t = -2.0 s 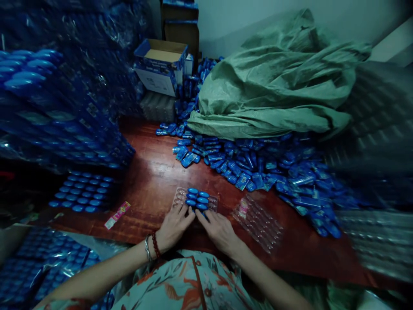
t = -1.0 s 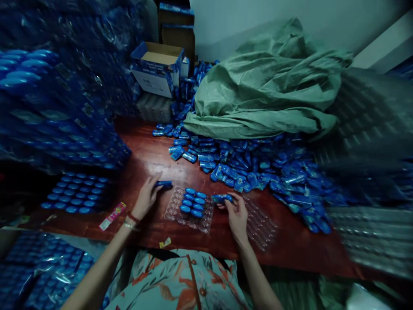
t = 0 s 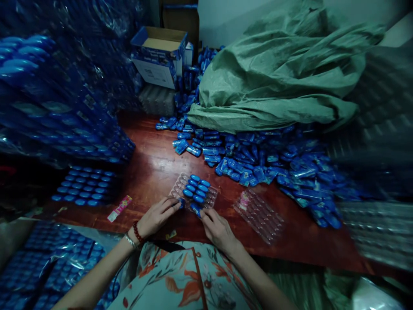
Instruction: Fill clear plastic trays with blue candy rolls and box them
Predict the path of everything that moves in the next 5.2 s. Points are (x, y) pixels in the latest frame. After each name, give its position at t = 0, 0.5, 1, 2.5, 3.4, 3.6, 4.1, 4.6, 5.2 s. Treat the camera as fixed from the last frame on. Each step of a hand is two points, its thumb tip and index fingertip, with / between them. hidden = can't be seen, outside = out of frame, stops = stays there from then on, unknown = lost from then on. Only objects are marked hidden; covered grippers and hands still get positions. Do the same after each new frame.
blue candy roll: (182, 203) (186, 200) (188, 193) (189, 197) stops
blue candy roll: (196, 209) (198, 205) (199, 194) (200, 199) stops
blue candy roll: hidden hidden hidden (225, 207) (208, 213) (210, 213) (211, 215) (198, 206) (200, 208)
blue candy roll: hidden hidden hidden hidden (168, 211) (169, 212) (171, 216) (148, 202) (154, 172)
left hand: (173, 213)/(184, 205) (180, 209)/(191, 203) (181, 204)/(191, 198) (227, 169)/(231, 165) (165, 208)/(166, 209) (166, 208)/(167, 210) (171, 219)/(169, 207) (152, 198)/(153, 191) (185, 148)/(186, 141)
right hand: (205, 219)/(197, 213) (207, 213)/(198, 209) (197, 206)/(190, 201) (228, 209)/(229, 203) (213, 220)/(215, 215) (218, 217)/(219, 215) (218, 221)/(214, 211) (210, 216)/(193, 207) (213, 213)/(197, 207)

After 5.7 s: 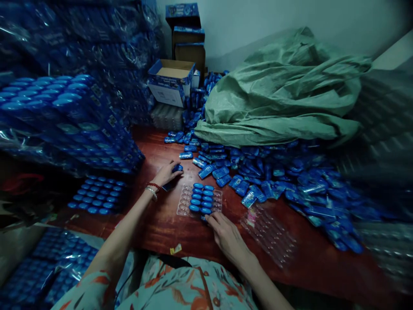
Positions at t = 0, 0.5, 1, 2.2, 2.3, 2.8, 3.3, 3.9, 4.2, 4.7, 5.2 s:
blue candy roll: hidden hidden hidden (186, 220) (188, 216) (194, 217) (195, 219) (199, 215) stops
left hand: (182, 170)/(181, 162) (189, 158)/(187, 151) (193, 151)/(188, 147) (174, 225)/(182, 215) (177, 224)/(186, 213) (186, 225)/(189, 221) (183, 221)/(190, 217) (188, 217)/(193, 215) (188, 220)/(197, 214) (185, 220)/(195, 218) (180, 214)/(179, 204)
right hand: (216, 226)/(202, 219) (216, 226)/(203, 218) (215, 225)/(202, 217) (217, 227)/(204, 220) (217, 227)/(204, 220) (204, 230)/(196, 225) (214, 227)/(204, 221) (214, 222)/(206, 215) (213, 223)/(203, 216) (212, 223)/(202, 217) (200, 222)/(198, 211)

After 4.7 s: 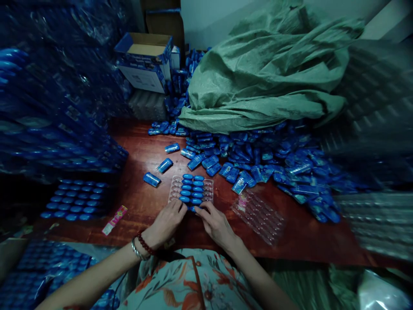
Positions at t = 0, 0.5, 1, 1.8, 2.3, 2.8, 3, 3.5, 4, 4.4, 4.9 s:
blue candy roll: hidden hidden hidden (193, 164) (195, 160) (169, 172) (170, 175) (177, 179) (176, 180) hidden hidden
blue candy roll: hidden hidden hidden hidden (206, 163) (218, 181) (221, 182) (220, 183) (219, 183) (215, 180) (210, 175)
left hand: (176, 214)/(187, 210) (171, 208)/(168, 199) (176, 200)/(176, 202) (170, 188)/(170, 195) (192, 165)/(199, 157) (168, 170)/(168, 168) (170, 177)/(170, 174) (174, 181)/(178, 184) (174, 181)/(179, 179) (193, 187)/(195, 170) (198, 186)/(199, 173)
right hand: (203, 214)/(193, 209) (191, 215)/(188, 204) (194, 205)/(189, 207) (211, 183)/(206, 178) (213, 166)/(208, 161) (223, 175)/(222, 173) (222, 178)/(227, 168) (228, 186)/(226, 181) (224, 188)/(220, 176) (218, 189)/(213, 179) (216, 177)/(210, 174)

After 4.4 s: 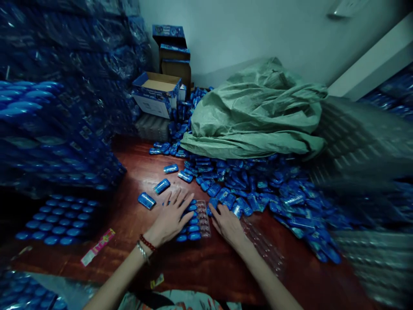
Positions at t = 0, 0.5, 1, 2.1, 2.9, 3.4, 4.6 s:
empty clear plastic tray: (263, 248) (263, 248) (263, 248) (256, 253) (259, 257) stops
blue candy roll: (146, 201) (146, 201) (146, 201) (163, 212) (169, 210) stops
blue candy roll: (212, 206) (208, 199) (204, 201) (203, 208) stops
blue candy roll: hidden hidden hidden (230, 218) (205, 214) (200, 212) (203, 214)
left hand: (189, 212)/(193, 194) (194, 211)/(196, 197) (197, 213)/(199, 198) (160, 216)/(164, 212) (163, 217)/(171, 216) (168, 218)/(175, 215) (160, 188)/(160, 184)
right hand: (215, 216)/(209, 204) (213, 203)/(207, 199) (207, 202)/(204, 201) (230, 215)/(232, 204) (213, 217)/(205, 212) (205, 216)/(198, 212) (228, 207)/(223, 193)

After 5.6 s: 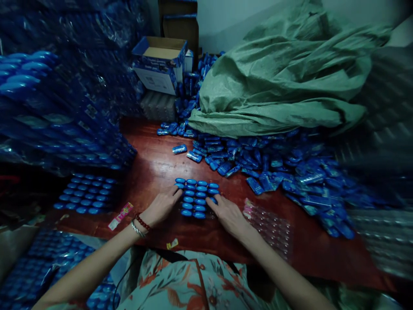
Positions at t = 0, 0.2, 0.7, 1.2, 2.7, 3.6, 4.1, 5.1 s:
blue candy roll: (179, 149) (179, 149) (179, 149) (164, 157) (177, 197) stops
blue candy roll: hidden hidden hidden (238, 208) (212, 201) stops
blue candy roll: (194, 157) (194, 157) (194, 157) (194, 157) (194, 157) (162, 164) (161, 201) (179, 202)
blue candy roll: hidden hidden hidden (223, 169) (223, 169) (239, 203) (212, 209) (213, 206)
left hand: (175, 198)/(184, 195) (175, 199)/(183, 192) (174, 159)/(173, 153) (167, 161)/(166, 156) (173, 201)/(177, 193) (166, 167)/(168, 160) (158, 205)/(154, 201) (172, 208)/(182, 206)
right hand: (217, 206)/(207, 200) (220, 206)/(211, 196) (241, 179)/(232, 168) (238, 210)/(238, 204) (215, 207)/(208, 199) (239, 203)/(239, 196) (221, 214)/(211, 208) (220, 210)/(215, 201)

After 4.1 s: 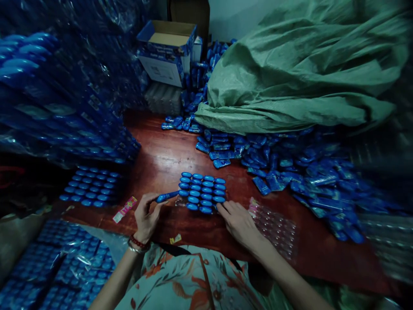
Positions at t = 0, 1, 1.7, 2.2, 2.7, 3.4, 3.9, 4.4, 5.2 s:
clear plastic tray holding blue candy rolls: (201, 195) (202, 194) (202, 194) (202, 194) (202, 194) (201, 194) (199, 190) (200, 190) (82, 191)
blue candy roll: (166, 197) (185, 198) (182, 195) (182, 195) (182, 195) (182, 195) (182, 195) (182, 195) hidden
blue candy roll: hidden hidden (230, 160) (160, 178) (177, 206) (180, 203) (180, 202) (180, 196) hidden
blue candy roll: hidden hidden (255, 187) (234, 223) (220, 215) (215, 211) (216, 205) (217, 204) hidden
left hand: (163, 200)/(160, 197) (177, 204)/(188, 203) (222, 163)/(227, 164) (159, 183)/(163, 174) (171, 211)/(176, 205) (179, 211)/(189, 204) (178, 207)/(188, 200) (179, 197)/(171, 184) (38, 184)/(52, 179)
right hand: (227, 212)/(216, 206) (227, 209)/(221, 199) (254, 190)/(256, 183) (240, 222)/(232, 217) (234, 223)/(221, 215) (220, 213)/(214, 215) (221, 210)/(212, 204) (229, 184)/(227, 170) (97, 174)/(100, 166)

